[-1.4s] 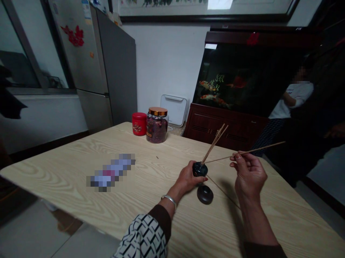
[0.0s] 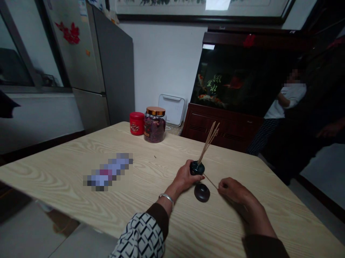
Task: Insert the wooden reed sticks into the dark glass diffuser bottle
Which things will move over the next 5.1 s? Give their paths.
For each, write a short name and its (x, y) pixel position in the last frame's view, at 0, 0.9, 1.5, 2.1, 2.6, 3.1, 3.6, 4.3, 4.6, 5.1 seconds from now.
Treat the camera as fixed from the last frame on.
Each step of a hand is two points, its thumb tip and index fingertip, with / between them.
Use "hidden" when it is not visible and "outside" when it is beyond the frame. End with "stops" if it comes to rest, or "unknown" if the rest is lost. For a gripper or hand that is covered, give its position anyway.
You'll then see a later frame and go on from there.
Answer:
dark glass diffuser bottle: (197, 169) (197, 169) (197, 169) (197, 165) (198, 156) stops
bunch of wooden reed sticks: hidden hidden hidden (205, 141) (207, 136) (211, 135) (211, 135) (211, 135) (211, 135) (213, 128)
wooden reed stick: (223, 194) (238, 146) (206, 142) hidden hidden hidden hidden hidden hidden hidden
left hand: (204, 178)/(196, 164) (204, 178)/(196, 164) (203, 178)/(196, 164) (193, 174)/(187, 154) (187, 165)/(187, 161) (193, 180)/(196, 171) unknown
right hand: (221, 188)/(222, 190) (221, 153)/(222, 151) (202, 157)/(202, 158) (195, 168)/(198, 160) (198, 162)/(202, 157) (226, 180)/(220, 177) unknown

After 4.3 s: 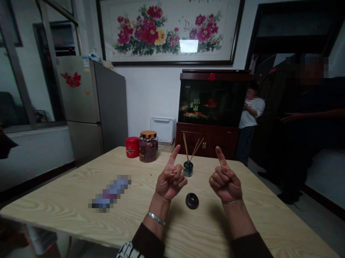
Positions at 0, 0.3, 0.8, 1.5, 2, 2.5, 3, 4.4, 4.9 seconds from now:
dark glass diffuser bottle: (188, 168) (188, 168) (188, 168) (188, 168) (187, 171) (183, 180) stops
round dark lid: (192, 201) (192, 201) (192, 201) (192, 201) (192, 201) (190, 201) (186, 168) (185, 172) (186, 171)
bunch of wooden reed sticks: (192, 149) (192, 149) (194, 143) (216, 192) (218, 194) (220, 196) stops
left hand: (177, 171)/(179, 148) (183, 171)/(182, 165) (184, 177)/(180, 167) (183, 178)/(180, 168) (186, 179)/(179, 167) (188, 187)/(184, 175) stops
right hand: (222, 168)/(216, 149) (198, 163)/(198, 161) (188, 150)/(186, 155) (219, 195)/(223, 196) (184, 172)/(186, 165) (190, 209)/(188, 194) (184, 168)/(189, 164) (184, 175)/(181, 161) (186, 177)/(181, 169)

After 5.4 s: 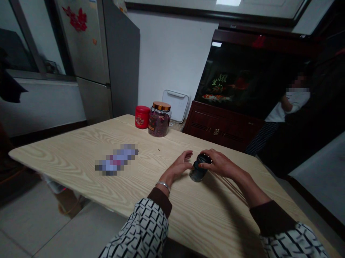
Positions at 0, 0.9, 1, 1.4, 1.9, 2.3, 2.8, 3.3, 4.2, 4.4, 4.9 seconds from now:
dark glass diffuser bottle: (198, 171) (226, 188) (226, 188) (226, 188) (201, 167) (200, 166) (200, 167) (198, 164) stops
round dark lid: (204, 158) (232, 172) (232, 172) (232, 172) (205, 159) (205, 157) (203, 156) (216, 182) (207, 187) stops
wooden reed stick: hidden hidden hidden hidden hidden hidden hidden hidden (233, 184) (240, 175) (236, 140)
left hand: (193, 166)/(194, 153) (238, 64)/(217, 125) (219, 90)/(207, 139) (196, 129)/(193, 159) (208, 178)/(204, 166) (205, 177)/(201, 165) (205, 177)/(200, 164) (204, 172)/(198, 160) stops
right hand: (200, 164)/(199, 155) outside/(335, 154) outside/(312, 166) (285, 146)/(268, 177) (196, 157)/(207, 158) (199, 162)/(200, 145) (199, 161)/(204, 157) (212, 184)/(216, 173) (235, 186)/(235, 187) (240, 177)/(241, 179) (227, 144)/(228, 146)

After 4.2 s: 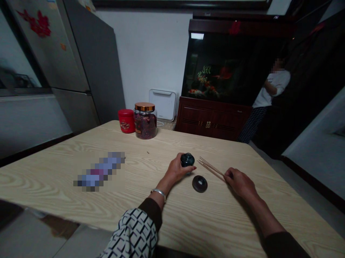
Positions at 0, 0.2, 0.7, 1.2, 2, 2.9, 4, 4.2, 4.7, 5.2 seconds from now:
wooden reed stick: (224, 176) (229, 166) (219, 131) (200, 136) stops
wooden reed stick: hidden hidden hidden hidden (227, 172) (220, 164) (215, 135) (210, 136) (203, 139) (203, 139)
wooden reed stick: hidden hidden hidden hidden hidden hidden (217, 167) (217, 167) (217, 167) (226, 172)
right hand: (228, 177)/(227, 178) (230, 167)/(231, 169) (212, 137)/(214, 138) (196, 149)/(197, 150) (221, 175)/(221, 175) (217, 162)/(216, 162) (212, 136)/(214, 135) (206, 138)/(208, 138) (221, 162)/(220, 162) (229, 169)/(229, 173)

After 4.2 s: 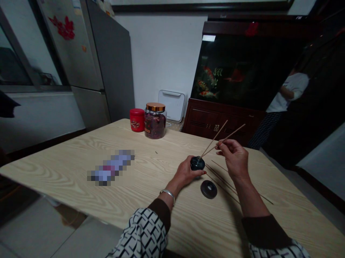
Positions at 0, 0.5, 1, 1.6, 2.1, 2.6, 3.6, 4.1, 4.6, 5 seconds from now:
wooden reed stick: (223, 140) (215, 143) (215, 143) (215, 143) (215, 143) hidden hidden hidden hidden hidden
wooden reed stick: (231, 173) (231, 173) (241, 180) (245, 152) (237, 142) (223, 137) hidden hidden hidden hidden
wooden reed stick: hidden hidden hidden hidden hidden hidden (236, 187) (241, 151) (238, 139) (228, 137)
right hand: (220, 143)/(221, 143) (232, 168)/(231, 168) (241, 176)/(240, 180) (240, 156)/(241, 153) (227, 146)/(231, 147) (212, 145)/(214, 146) (236, 183)/(235, 187) (238, 153)/(239, 150) (227, 144)/(229, 145) (219, 144)/(220, 145)

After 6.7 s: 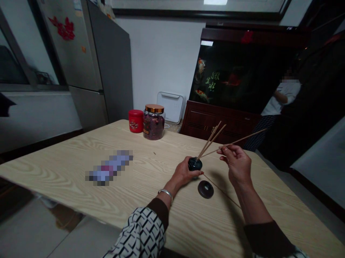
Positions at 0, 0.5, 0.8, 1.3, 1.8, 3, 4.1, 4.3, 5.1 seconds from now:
dark glass diffuser bottle: (195, 165) (195, 165) (195, 165) (195, 165) (195, 165) (195, 165) (198, 157) (199, 157) (214, 161)
bunch of wooden reed sticks: hidden hidden hidden hidden hidden hidden (212, 134) (214, 133) (234, 128)
wooden reed stick: (233, 143) (215, 142) hidden hidden hidden hidden hidden hidden hidden
wooden reed stick: (224, 193) (224, 193) (224, 193) (227, 192) (239, 161) (221, 137) hidden hidden hidden
left hand: (203, 174)/(195, 161) (203, 173)/(195, 161) (203, 174)/(195, 161) (203, 173)/(196, 161) (203, 174)/(195, 161) (203, 173)/(195, 161) (194, 172)/(189, 154) (193, 171)/(191, 157) (211, 118)/(206, 82)
right hand: (223, 147)/(225, 147) (206, 149)/(208, 151) (214, 167)/(213, 168) (230, 191)/(227, 193) (235, 164)/(236, 162) (214, 144)/(215, 144) (195, 157)/(199, 151) unknown

